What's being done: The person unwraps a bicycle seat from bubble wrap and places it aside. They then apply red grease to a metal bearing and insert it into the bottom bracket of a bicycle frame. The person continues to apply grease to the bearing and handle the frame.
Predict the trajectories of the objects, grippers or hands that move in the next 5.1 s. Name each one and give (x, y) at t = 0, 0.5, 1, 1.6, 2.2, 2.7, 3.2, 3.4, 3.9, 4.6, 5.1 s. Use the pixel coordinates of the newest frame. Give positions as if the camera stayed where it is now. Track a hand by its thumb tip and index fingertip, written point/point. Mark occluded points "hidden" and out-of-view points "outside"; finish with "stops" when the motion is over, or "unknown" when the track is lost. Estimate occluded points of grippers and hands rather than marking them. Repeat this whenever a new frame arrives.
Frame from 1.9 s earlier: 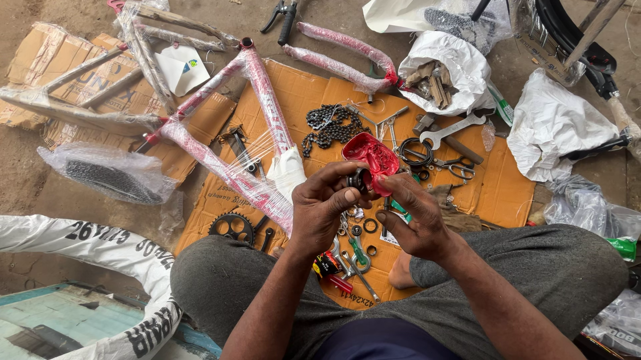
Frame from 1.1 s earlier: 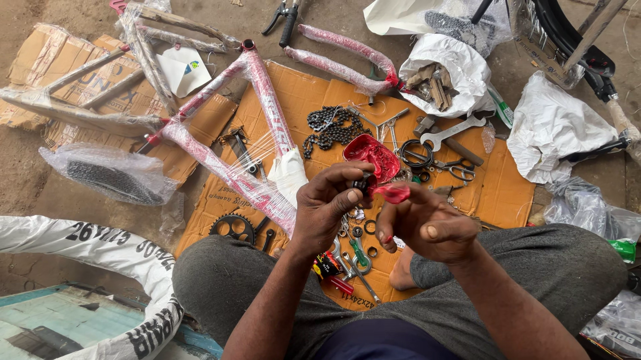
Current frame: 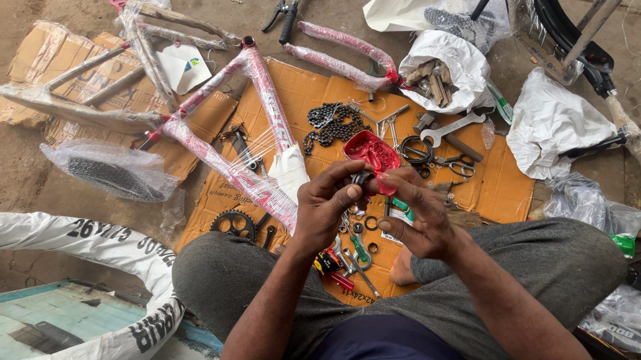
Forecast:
black metal bearing cup: (362, 180) (356, 177) (363, 184) (356, 177) (348, 170) (360, 201) (362, 195) (358, 184) (355, 184) (359, 189) (344, 184)
left hand: (356, 191)/(360, 164) (356, 193)/(352, 161) (348, 186)/(357, 168) (354, 190)/(350, 162) (350, 186)/(350, 158) (343, 174)/(363, 206) (351, 191)/(369, 185) (361, 199)/(357, 171) (347, 190)/(348, 163) (349, 191)/(358, 173) (340, 200)/(335, 183)
right hand: (380, 224)/(383, 177) (377, 231)/(399, 171) (395, 221)/(408, 171) (409, 215)/(399, 159) (386, 233)/(396, 188) (389, 226)/(397, 182) (376, 229)/(383, 191) (409, 219)/(396, 166) (372, 227)/(390, 185) (387, 220)/(397, 176) (381, 234)/(396, 185)

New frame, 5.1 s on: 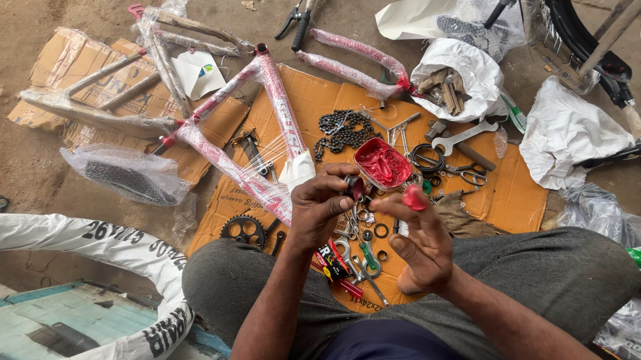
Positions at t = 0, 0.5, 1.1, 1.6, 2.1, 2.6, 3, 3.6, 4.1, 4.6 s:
black metal bearing cup: (354, 187) (386, 180) hidden hidden hidden hidden hidden hidden hidden hidden
black metal bearing cup: hidden hidden hidden hidden hidden hidden hidden (415, 201) (352, 178) (365, 187)
left hand: (349, 202)/(345, 186) (390, 189)/(389, 177) (381, 218)/(378, 217) (430, 190)/(425, 172) (429, 194)/(426, 183) (431, 189)/(434, 175) (432, 194)/(435, 185) (419, 193)/(424, 190) (345, 167)/(360, 168) (357, 183)/(367, 169)
right hand: (391, 238)/(407, 189) (433, 176)/(457, 137) (526, 156)/(531, 139) (572, 157)/(570, 139) (548, 146)/(549, 129) (533, 151)/(538, 133) (527, 149)/(527, 134) (521, 130)/(522, 116) (436, 177)/(419, 144) (366, 202)/(371, 167)

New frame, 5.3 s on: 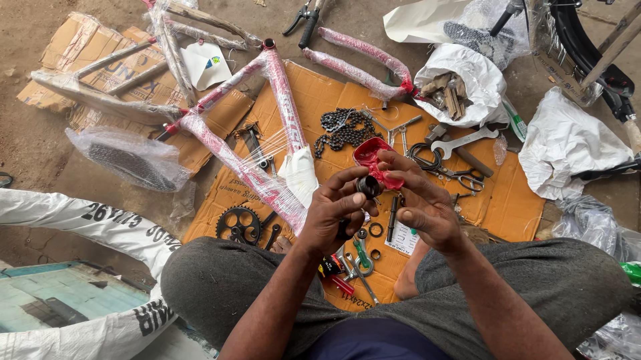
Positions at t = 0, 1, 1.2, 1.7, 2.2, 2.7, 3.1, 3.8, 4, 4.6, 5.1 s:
black metal bearing cup: (369, 186) (366, 194) (368, 198) (371, 204) (360, 189) (360, 190) (365, 194) (357, 189) (362, 191) (372, 200) (366, 194)
left hand: (358, 194)/(367, 174) (355, 195)/(368, 176) (361, 201)/(371, 182) (358, 195)/(381, 197) (358, 200)/(360, 171) (360, 202)/(359, 175) (352, 192)/(363, 177) (358, 202)/(355, 173) (363, 205)/(361, 173) (366, 208)/(370, 183) (360, 200)/(363, 181)
right hand: (399, 218)/(387, 177) (409, 225)/(407, 173) (388, 230)/(386, 183) (389, 235)/(384, 192) (414, 219)/(401, 173) (378, 238)/(382, 192) (401, 219)/(402, 175) (414, 216)/(394, 176) (387, 218)/(420, 166) (375, 218)/(400, 168) (383, 225)/(408, 171)

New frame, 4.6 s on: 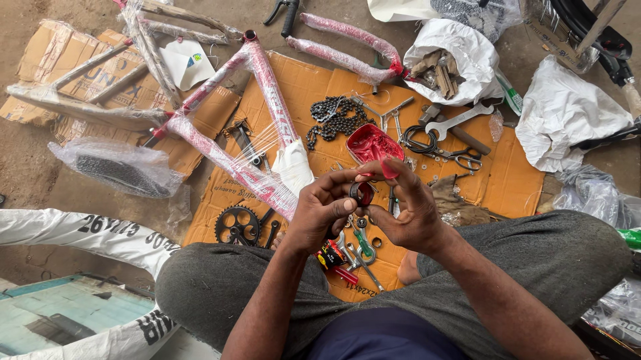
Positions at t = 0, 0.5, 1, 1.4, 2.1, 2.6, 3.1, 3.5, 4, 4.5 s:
black metal bearing cup: (361, 193) (354, 188) (345, 178) (352, 187) (351, 190) (351, 188) (350, 188) (369, 184) (339, 195) (352, 177)
left hand: (354, 202)/(359, 176) (348, 194)/(351, 174) (341, 188)/(342, 166) (339, 189)/(351, 174) (345, 200)/(348, 175) (350, 202)/(339, 180) (346, 200)/(339, 179) (357, 192)/(353, 165) (317, 161)/(332, 168) (334, 159)/(364, 158)
right hand: (366, 211)/(384, 159) (374, 218)/(392, 163) (374, 219)/(389, 182) (367, 214)/(365, 191) (371, 221)/(371, 184) (358, 222)/(370, 188) (386, 213)/(402, 164) (369, 197)/(381, 163) (389, 195)/(391, 157) (369, 187)/(383, 143)

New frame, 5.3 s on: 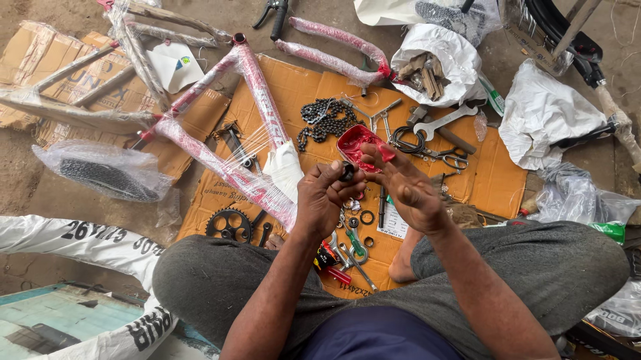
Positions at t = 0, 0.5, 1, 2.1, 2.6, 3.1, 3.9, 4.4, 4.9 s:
black metal bearing cup: (347, 173) (351, 176) (346, 175) (352, 176) (335, 170) (344, 174) (358, 178) (337, 163) (355, 182)
left hand: (334, 164)/(337, 170) (340, 177)/(346, 161) (337, 177)/(336, 162) (348, 186)/(348, 162) (336, 180)/(335, 157) (342, 187)/(340, 160) (358, 186)/(356, 167) (343, 176)/(336, 155) (359, 196)/(359, 169)
right hand: (400, 191)/(381, 147) (375, 215)/(363, 167) (366, 220)/(354, 181) (369, 198)/(371, 164) (367, 212)/(357, 189) (381, 205)/(362, 178) (411, 185)/(368, 158) (377, 210)/(362, 183) (393, 189)/(369, 182)

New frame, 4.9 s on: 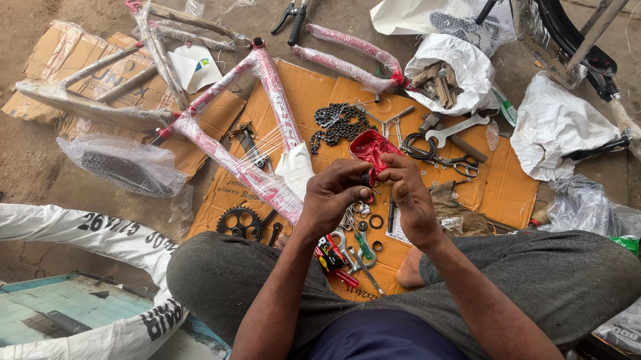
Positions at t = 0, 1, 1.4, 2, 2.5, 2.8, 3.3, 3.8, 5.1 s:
black metal bearing cup: (365, 179) (369, 177) (364, 171) (361, 185) (357, 175) (359, 173) (353, 168) (357, 177) (364, 181)
left hand: (368, 192)/(368, 165) (365, 182)/(358, 165) (353, 174)/(360, 157) (348, 167)/(367, 172) (351, 175)/(355, 158) (354, 181)/(351, 149) (347, 179)/(349, 154) (351, 184)/(356, 165) (350, 181)/(357, 168)
right hand: (402, 186)/(378, 179) (432, 183)/(378, 181) (390, 213)/(378, 166) (394, 209)/(365, 191) (402, 187)/(360, 172) (388, 204)/(376, 159) (419, 193)/(379, 177) (382, 207)/(357, 179) (386, 207)/(369, 184)

